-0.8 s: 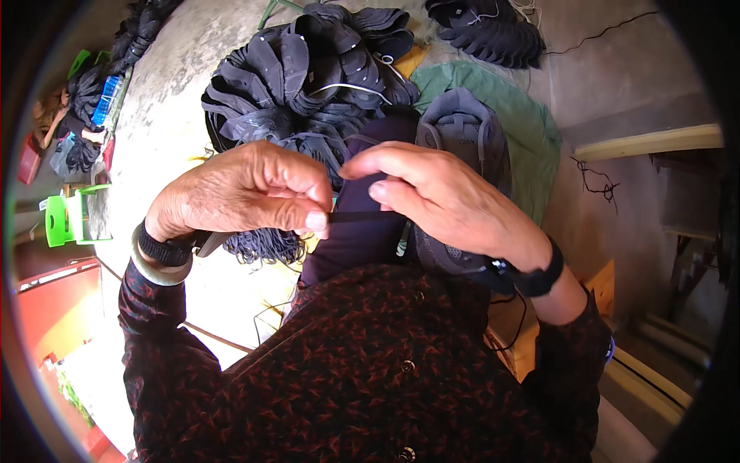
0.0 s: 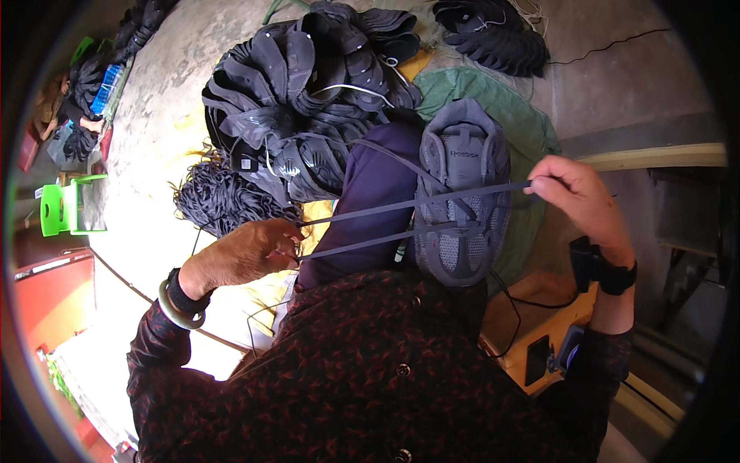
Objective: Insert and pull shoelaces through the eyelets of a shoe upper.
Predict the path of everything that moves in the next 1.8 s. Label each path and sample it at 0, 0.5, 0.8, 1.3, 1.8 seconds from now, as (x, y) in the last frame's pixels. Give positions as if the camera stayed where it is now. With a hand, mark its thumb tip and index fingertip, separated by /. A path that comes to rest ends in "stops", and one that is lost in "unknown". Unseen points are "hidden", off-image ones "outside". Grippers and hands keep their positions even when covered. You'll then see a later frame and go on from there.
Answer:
dark grey flat shoelace: (407, 205) (399, 231) (440, 216) (448, 220) (440, 211)
left hand: (295, 264)/(294, 262) (263, 258)/(261, 257) (429, 216)/(436, 193) (440, 225)/(444, 221) (432, 214)/(431, 210)
right hand: (534, 183)/(531, 191) (512, 219)/(503, 218) (464, 214)/(461, 205) (468, 214)/(466, 210) (467, 226)/(465, 217)

